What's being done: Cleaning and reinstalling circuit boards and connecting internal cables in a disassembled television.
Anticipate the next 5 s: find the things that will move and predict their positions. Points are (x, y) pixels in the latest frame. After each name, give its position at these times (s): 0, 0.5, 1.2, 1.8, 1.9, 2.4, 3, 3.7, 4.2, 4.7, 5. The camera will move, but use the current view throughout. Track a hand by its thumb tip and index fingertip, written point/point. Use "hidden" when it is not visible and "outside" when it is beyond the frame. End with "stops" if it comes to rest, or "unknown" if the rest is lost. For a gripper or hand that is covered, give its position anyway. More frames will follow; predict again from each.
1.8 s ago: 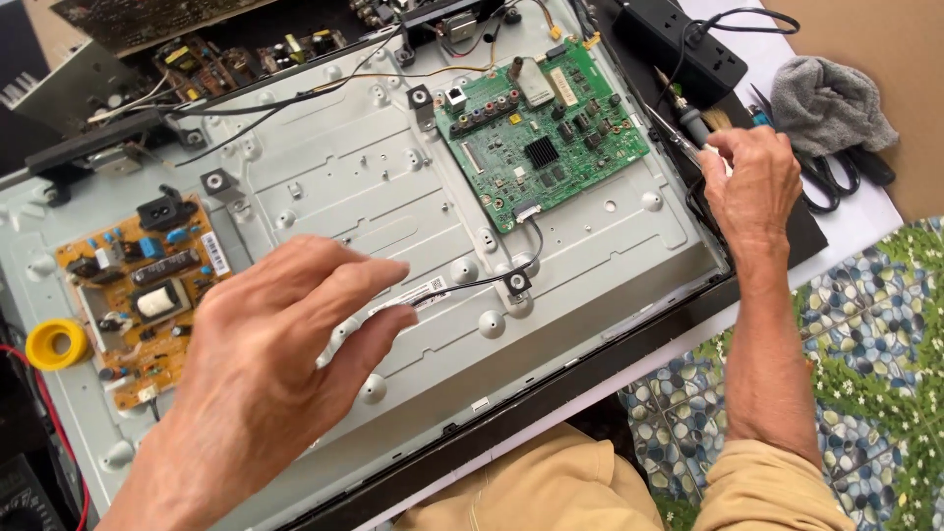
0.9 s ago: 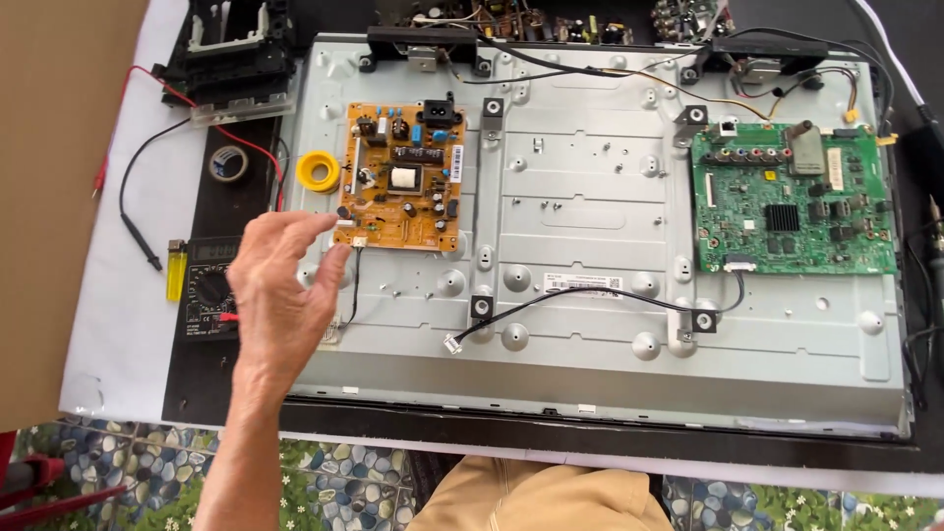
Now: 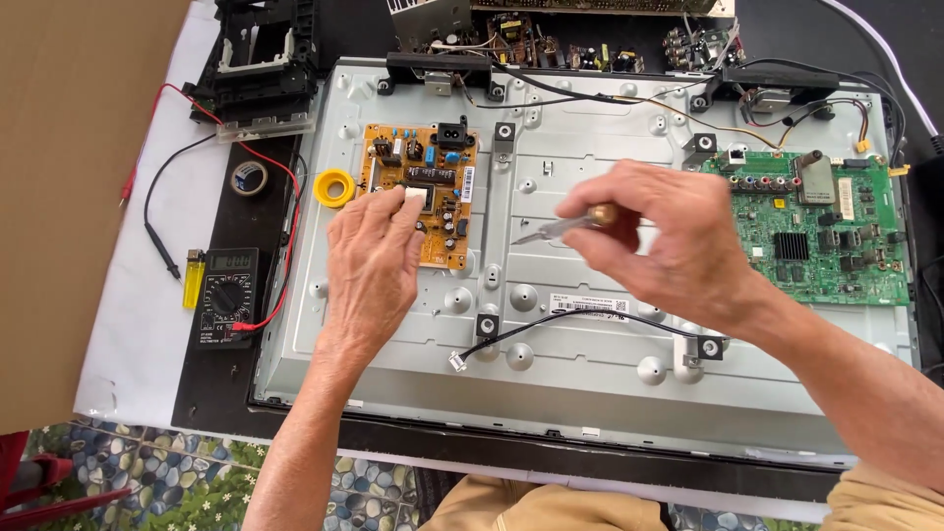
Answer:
clear-handled tester screwdriver: (568, 226) (527, 202) (537, 215) (582, 186) (589, 173) (514, 203) (480, 215) (438, 227) stops
left hand: (421, 233)/(419, 193) (421, 225)/(419, 203) (417, 221)/(415, 203) (412, 218)/(413, 192) (401, 220)/(403, 193) (372, 294)/(370, 277) (377, 320)/(370, 326) (328, 358)/(322, 349) (331, 359)/(325, 347) (332, 355)/(332, 348) (333, 353)/(335, 348)
right hand: (568, 234)/(565, 217) (517, 209)/(521, 204) (496, 234)/(514, 231) (556, 167)/(565, 200) (562, 172)/(572, 188) (502, 218)/(500, 206) (463, 226)/(466, 223) (425, 236)/(422, 231) (431, 239)/(426, 232) (423, 244)/(418, 237) (421, 240)/(414, 232)

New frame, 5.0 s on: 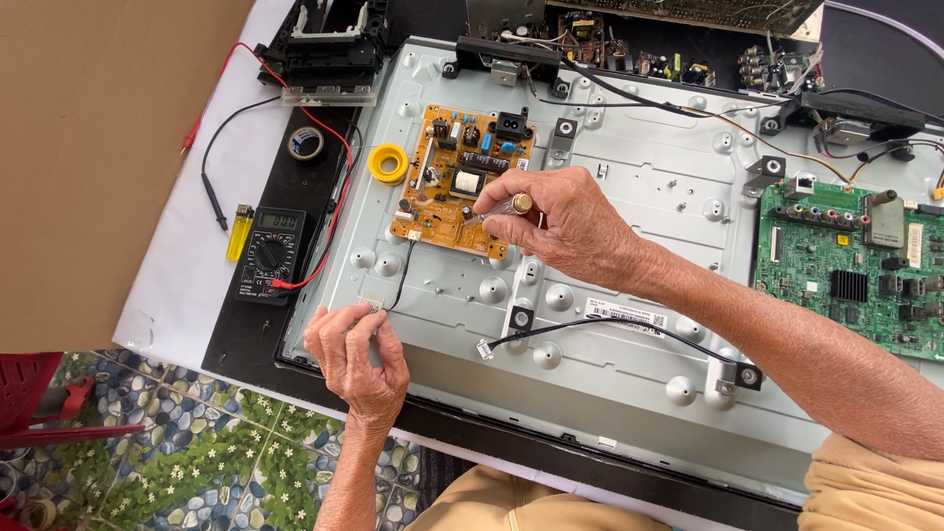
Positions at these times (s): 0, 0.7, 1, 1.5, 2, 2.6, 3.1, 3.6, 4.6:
clear-handled tester screwdriver: (504, 208) (504, 212) (508, 226) (507, 235) (514, 220) (493, 215) (495, 217) (502, 199) (550, 128)
left hand: (386, 319)/(387, 314) (385, 318)/(389, 317) (385, 319)/(388, 316) (385, 318)/(387, 315) (383, 318)/(386, 315) (373, 317)/(376, 315) (371, 317)/(374, 315) (375, 319)/(376, 314) (433, 154)/(425, 157)
right hand: (490, 220)/(484, 211) (486, 224)/(483, 221) (473, 235)/(479, 235) (470, 252)/(489, 253) (483, 231)/(495, 237) (471, 230)/(473, 228) (471, 230)/(477, 225) (480, 211)/(482, 207) (531, 133)/(533, 133)

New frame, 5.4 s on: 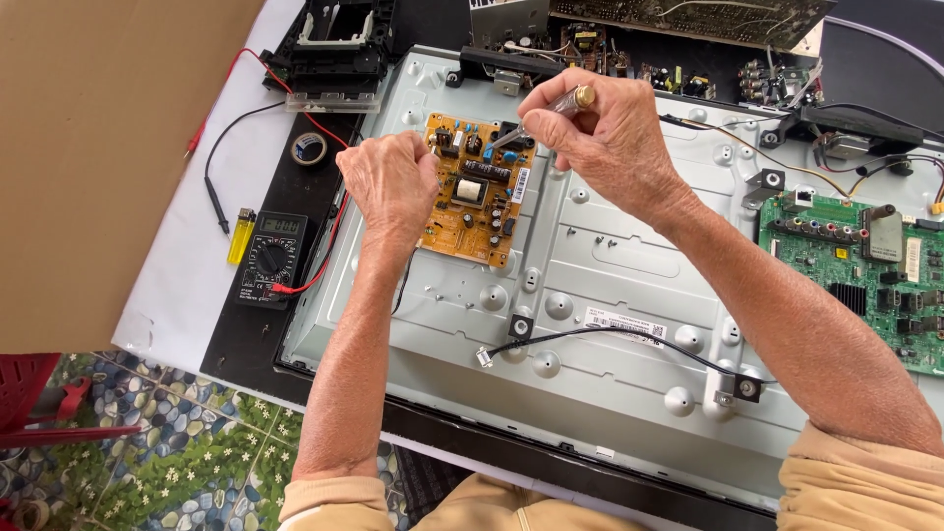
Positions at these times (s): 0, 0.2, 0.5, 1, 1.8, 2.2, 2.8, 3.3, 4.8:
clear-handled tester screwdriver: (546, 117) (545, 106) (520, 94) (520, 83) (502, 93) (496, 87) (457, 71) (508, 77) (526, 79)
left hand: (422, 155)/(426, 168) (424, 155)/(425, 169) (430, 149)/(427, 157) (432, 138)/(442, 125) (445, 147)/(456, 135) (443, 146)/(460, 129) (442, 142)/(459, 134) (439, 144)/(456, 132) (438, 151)/(455, 134)
right hand: (527, 127)/(529, 121) (525, 117)/(527, 109) (498, 100)/(504, 99) (502, 85)/(506, 87) (485, 98)/(489, 98) (477, 91)/(481, 91) (441, 75)/(448, 80) (491, 73)/(495, 81) (525, 54)/(530, 72)

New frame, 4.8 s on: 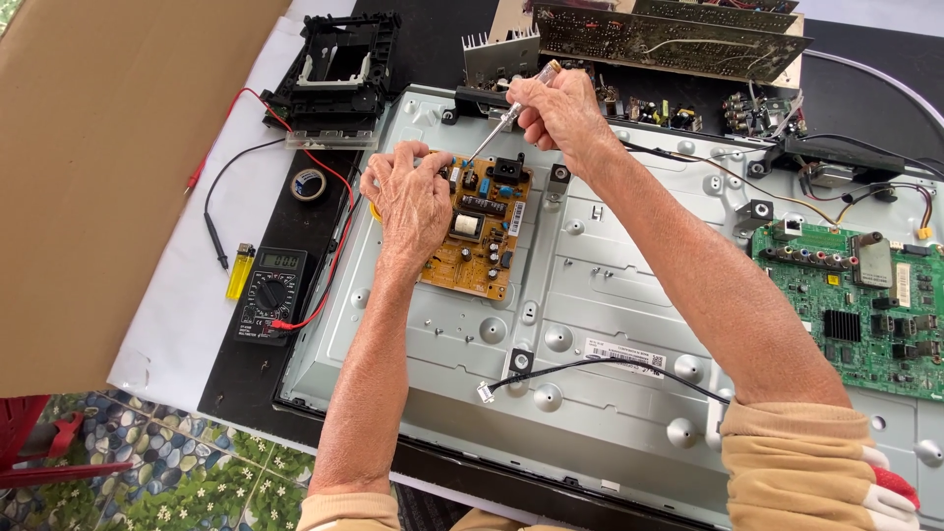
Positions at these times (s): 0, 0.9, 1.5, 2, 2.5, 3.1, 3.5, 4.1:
clear-handled tester screwdriver: (515, 111) (514, 109) (601, 141) (802, 209) (871, 254) (867, 274) (843, 272) (855, 285)
left hand: (433, 180)/(449, 163) (432, 179)/(449, 163) (439, 185)/(454, 168) (447, 190)/(460, 168) (449, 186)/(467, 162) (441, 182)/(445, 148) (409, 266)/(401, 246) (423, 245)/(423, 222)
right hand: (513, 88)/(519, 104) (510, 87)/(509, 95) (594, 136)/(588, 135) (821, 205)/(799, 194) (895, 253)/(880, 237) (912, 266)/(894, 258) (881, 265)/(863, 255) (897, 283)/(885, 270)

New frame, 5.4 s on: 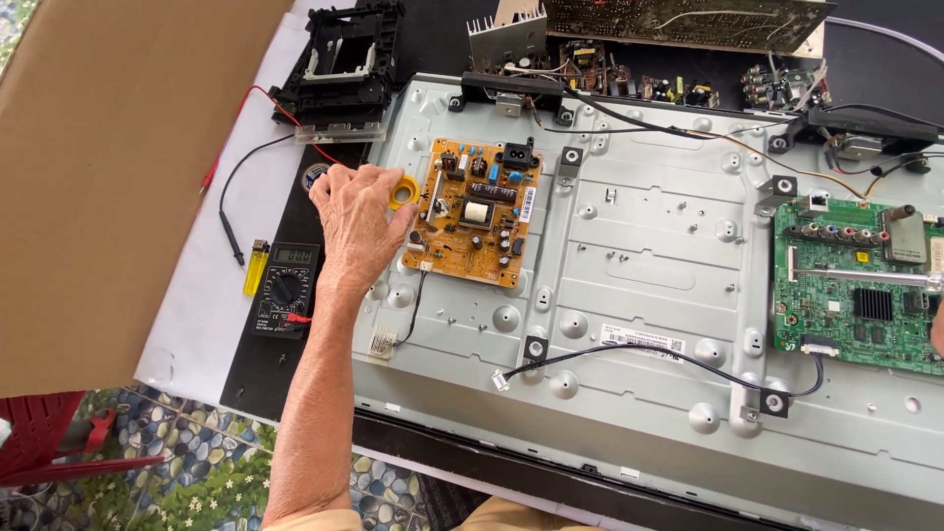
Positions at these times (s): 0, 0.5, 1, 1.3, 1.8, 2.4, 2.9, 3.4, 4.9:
clear-handled tester screwdriver: hidden hidden (934, 287) (921, 280) (662, 267) (645, 275) (647, 310) (744, 279) (897, 295)
yellow solder spool: (400, 190) (340, 165) (396, 213) (471, 265) (587, 314) (594, 326) (596, 372) (429, 361) (388, 190)
left hand: (415, 207)/(401, 174) (315, 181)/(302, 125) (371, 220)/(367, 174) (456, 298)/(469, 227) (568, 339)/(588, 288) (594, 336)/(622, 310) (617, 387)/(620, 358) (454, 357)/(448, 329) (394, 203)/(385, 170)

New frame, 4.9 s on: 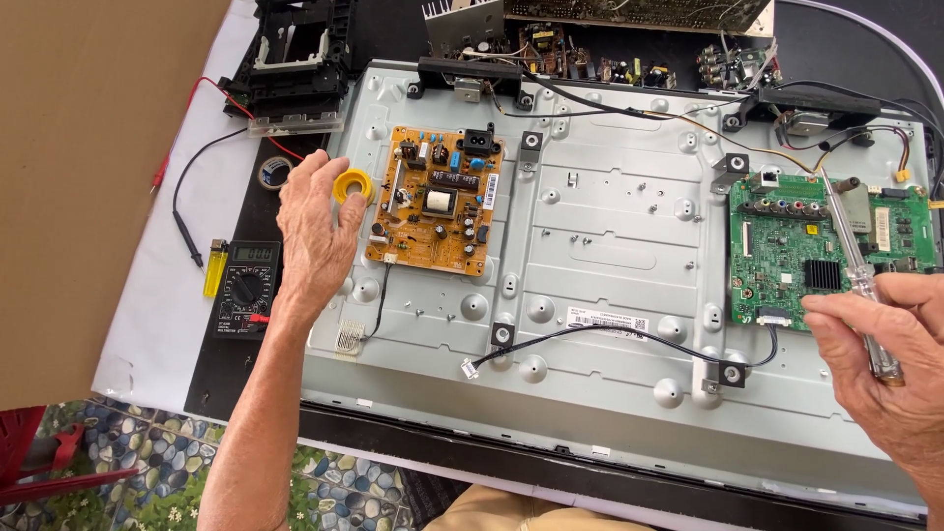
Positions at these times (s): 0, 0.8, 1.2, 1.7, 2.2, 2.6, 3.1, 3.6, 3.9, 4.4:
clear-handled tester screwdriver: (858, 277) (837, 270) (862, 262) (848, 272) (745, 270) (665, 248) (578, 156) (583, 191) (610, 182) (704, 222)
left hand: (358, 199)/(347, 164) (390, 296)/(378, 302) (388, 294)/(378, 302) (388, 295)/(380, 284) (428, 331)/(424, 316) (442, 374)/(443, 360) (437, 380)/(438, 367) (431, 375)/(432, 367) (437, 376)/(438, 364) (436, 310)/(416, 262)
right hand: (818, 316)/(827, 298) (802, 320)/(813, 291) (853, 319)/(850, 284) (856, 296)/(844, 259) (721, 281)/(761, 244) (648, 261)/(677, 237) (560, 156)/(568, 148) (577, 201)/(569, 186) (597, 199)/(607, 176) (683, 236)/(695, 209)

